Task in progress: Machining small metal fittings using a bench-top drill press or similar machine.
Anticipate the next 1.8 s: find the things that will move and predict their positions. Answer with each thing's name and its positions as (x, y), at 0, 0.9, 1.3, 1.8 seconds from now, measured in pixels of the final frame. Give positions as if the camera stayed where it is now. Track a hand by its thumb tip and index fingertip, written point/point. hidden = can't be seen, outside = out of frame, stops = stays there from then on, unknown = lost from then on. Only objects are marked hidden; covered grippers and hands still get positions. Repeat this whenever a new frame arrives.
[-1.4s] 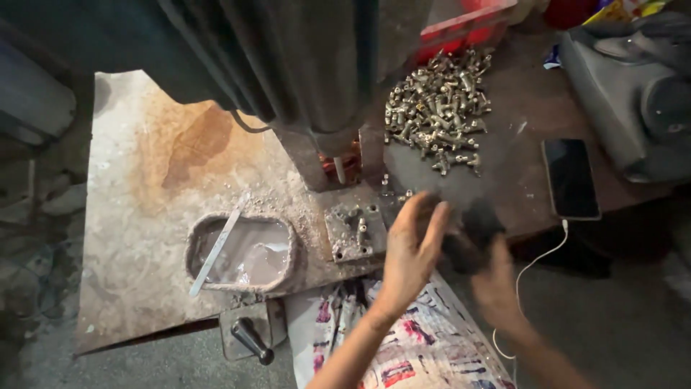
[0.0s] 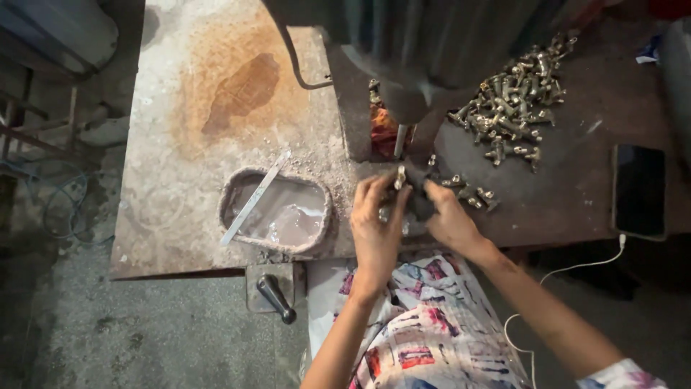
dark gray cloth pad: (419, 194) (393, 180) (406, 163) (408, 152)
small metal fitting: (401, 177) (379, 162) (389, 152) (390, 146)
small metal fitting: hidden hidden (470, 230) (398, 191)
left hand: (405, 192)/(393, 173) (492, 167)/(491, 146) (459, 213)/(458, 203) (407, 224)/(419, 196)
right hand: (429, 215)/(420, 185) (408, 200)/(406, 169) (407, 174)/(400, 160) (410, 167)/(399, 148)

